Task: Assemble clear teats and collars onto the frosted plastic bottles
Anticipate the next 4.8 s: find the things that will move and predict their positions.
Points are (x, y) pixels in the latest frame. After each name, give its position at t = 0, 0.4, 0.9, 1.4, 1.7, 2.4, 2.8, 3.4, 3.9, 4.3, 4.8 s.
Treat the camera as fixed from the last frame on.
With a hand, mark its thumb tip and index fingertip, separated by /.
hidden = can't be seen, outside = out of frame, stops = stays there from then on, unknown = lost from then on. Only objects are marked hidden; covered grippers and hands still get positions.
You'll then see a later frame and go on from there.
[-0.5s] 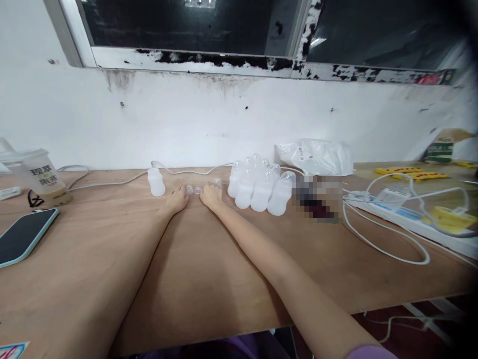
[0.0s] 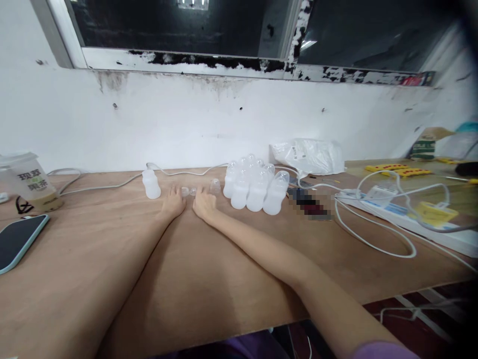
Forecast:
frosted plastic bottle: (229, 184) (228, 186) (227, 189) (207, 201) (189, 212) (163, 210) (164, 208) (187, 212) (178, 221) (181, 215) (167, 200)
translucent screw collar: hidden hidden hidden hidden hidden (165, 197) (168, 196) (198, 205) (193, 218) (195, 211) (199, 219)
clear silicone teat: hidden hidden hidden hidden hidden (168, 191) (171, 190) hidden hidden hidden (201, 213)
clear dome cap: (233, 168) hidden hidden hidden (195, 204) (203, 191) (209, 185) stops
left hand: (183, 197)/(181, 186) (192, 220)/(195, 200) (191, 219)/(195, 201) (191, 209)/(183, 183) (192, 217)/(191, 199) (177, 196)/(171, 192) (179, 197)/(173, 193) (186, 216)/(186, 204) (177, 230)/(184, 217) (187, 223)/(185, 207) (175, 200)/(167, 191)
right hand: (199, 199)/(200, 186) (217, 169)/(217, 155) (223, 167)/(223, 163) (198, 183)/(186, 168) (186, 204)/(190, 200) (202, 193)/(203, 182) (206, 186)/(208, 180) (194, 205)/(193, 204) (195, 225)/(186, 222) (198, 207)/(192, 205) (202, 215)/(198, 210)

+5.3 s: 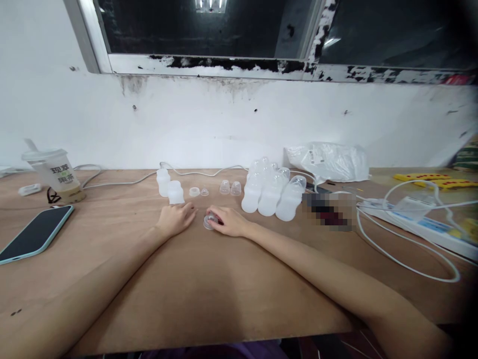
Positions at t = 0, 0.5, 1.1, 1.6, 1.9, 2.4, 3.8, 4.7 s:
frosted plastic bottle: (176, 194) (177, 183) stops
translucent screw collar: (210, 221) (209, 218) (197, 208) (189, 197) hidden hidden hidden hidden
clear silicone teat: (211, 216) (211, 214) (201, 204) (214, 191) (214, 191) hidden hidden (219, 192)
left hand: (195, 212)/(192, 210) (191, 204)/(191, 201) (202, 212)/(203, 199) (195, 203)/(194, 197) (196, 203)/(197, 193) (198, 203)/(200, 191) (202, 198)/(206, 193) (212, 193)/(210, 190)
right hand: (211, 222)/(207, 216) (204, 219)/(208, 213) (200, 201)/(201, 200) (213, 191)/(215, 188) (213, 190)/(215, 188) (212, 189)/(212, 181) (214, 190)/(210, 180) (220, 193)/(222, 189)

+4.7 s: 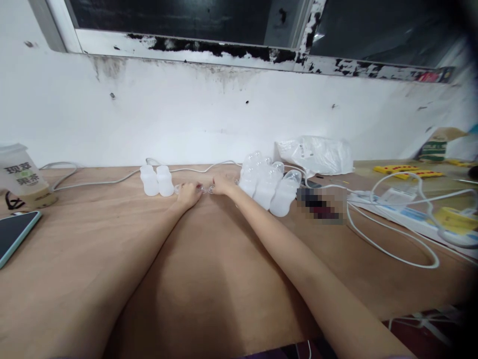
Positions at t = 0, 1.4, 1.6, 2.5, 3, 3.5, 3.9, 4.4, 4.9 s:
frosted plastic bottle: (246, 185) (246, 185) (246, 185) (210, 208) (180, 220) (166, 210) (166, 211) (174, 215) (175, 215)
translucent screw collar: hidden hidden hidden (213, 196) (200, 216) (181, 203) (183, 204) (195, 216) (196, 213)
clear silicone teat: hidden hidden hidden hidden hidden (187, 200) (188, 202) (201, 214) (203, 211)
clear dome cap: (251, 171) (251, 171) (251, 171) (216, 191) (208, 213) (229, 194) (230, 190) (233, 193) (233, 193)
left hand: (203, 191)/(201, 188) (199, 190)/(199, 181) (199, 197)/(199, 190) (212, 217)/(206, 195) (210, 222)/(205, 205) (192, 207)/(181, 195) (192, 210)/(183, 196) (196, 219)/(198, 206) (198, 218)/(199, 203)
right hand: (212, 191)/(214, 186) (213, 189)/(217, 175) (211, 200)/(215, 183) (210, 192)/(210, 186) (204, 211)/(204, 209) (227, 198)/(232, 186) (225, 193)/(228, 180) (195, 217)/(202, 222) (197, 219)/(202, 219)

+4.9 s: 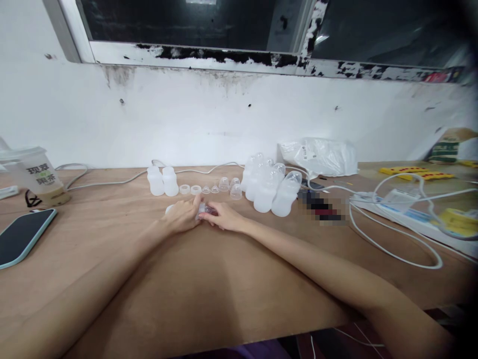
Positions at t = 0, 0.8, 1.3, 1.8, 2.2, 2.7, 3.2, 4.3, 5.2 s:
frosted plastic bottle: (181, 211) (185, 211) (147, 231) (141, 192) (149, 192) stops
translucent screw collar: (200, 211) (199, 208) (195, 212) (204, 219) (204, 219) (204, 218) (206, 217) (197, 198) (197, 196)
clear silicone teat: (206, 209) (205, 206) (202, 212) (206, 214) (206, 214) (206, 213) (208, 211) (208, 195) (208, 195)
left hand: (202, 216)/(202, 202) (197, 217)/(201, 200) (170, 232)/(177, 230) (150, 188)/(148, 181) (159, 200)/(160, 183) (159, 203)/(161, 185) (144, 172)/(128, 155) (194, 201)/(199, 194) (195, 201)/(194, 190)
right hand: (201, 216)/(205, 217) (208, 211)/(205, 207) (207, 218)/(201, 220) (205, 219)/(201, 211) (205, 219)/(201, 211) (205, 219)/(201, 211) (200, 216)/(207, 211) (210, 197)/(208, 191) (214, 193)/(210, 184)

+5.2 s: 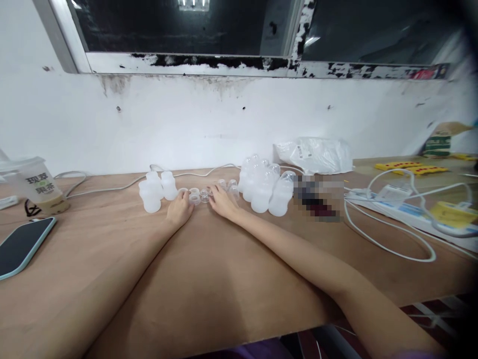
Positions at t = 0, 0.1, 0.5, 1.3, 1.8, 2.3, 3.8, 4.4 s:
frosted plastic bottle: (261, 197) (261, 197) (261, 198) (199, 217) (187, 217) (180, 215) (190, 217) (194, 216)
translucent screw collar: hidden hidden hidden (208, 201) (198, 201) (191, 198) (204, 210) (206, 212)
clear silicone teat: hidden hidden hidden hidden (205, 196) (198, 192) (208, 205) (210, 209)
clear dome cap: (267, 176) (267, 176) (252, 180) (215, 192) (217, 189) (224, 191) hidden (224, 193)
left hand: (193, 204)/(191, 193) (192, 204)/(191, 193) (198, 206)/(197, 187) (218, 206)/(212, 197) (210, 204)/(209, 192) (201, 201)/(203, 189) (208, 226)/(205, 203) (209, 223)/(205, 204)
right hand: (211, 195)/(207, 187) (220, 182)/(216, 174) (257, 187)/(261, 180) (211, 203)/(210, 195) (218, 195)/(212, 186) (227, 197)/(220, 188) (204, 204)/(203, 203) (206, 208)/(203, 207)

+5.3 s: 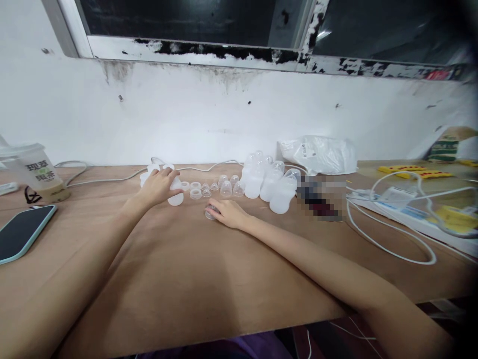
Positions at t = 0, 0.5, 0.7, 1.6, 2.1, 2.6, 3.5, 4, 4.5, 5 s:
translucent screw collar: (211, 212) (211, 213) (211, 213) (206, 208) (184, 195) (185, 193) hidden hidden (184, 194) (184, 193)
clear silicone teat: (213, 208) (213, 208) (213, 208) (210, 206) (216, 194) stops
left hand: (181, 190)/(179, 175) (174, 188)/(174, 171) (174, 188)/(174, 171) (213, 216)/(212, 203) (183, 205)/(185, 204) (185, 198)/(190, 192) (194, 190)/(191, 188) (194, 192)/(193, 188) (196, 206)/(201, 197) (194, 203)/(193, 197)
right hand: (208, 210)/(210, 209) (208, 211)/(210, 209) (208, 211)/(211, 208) (209, 205)/(208, 205) (215, 195)/(217, 190) (216, 193)/(218, 187) (221, 195)/(219, 181) (214, 181)/(208, 176) (204, 185)/(202, 185) (202, 180)/(197, 180)

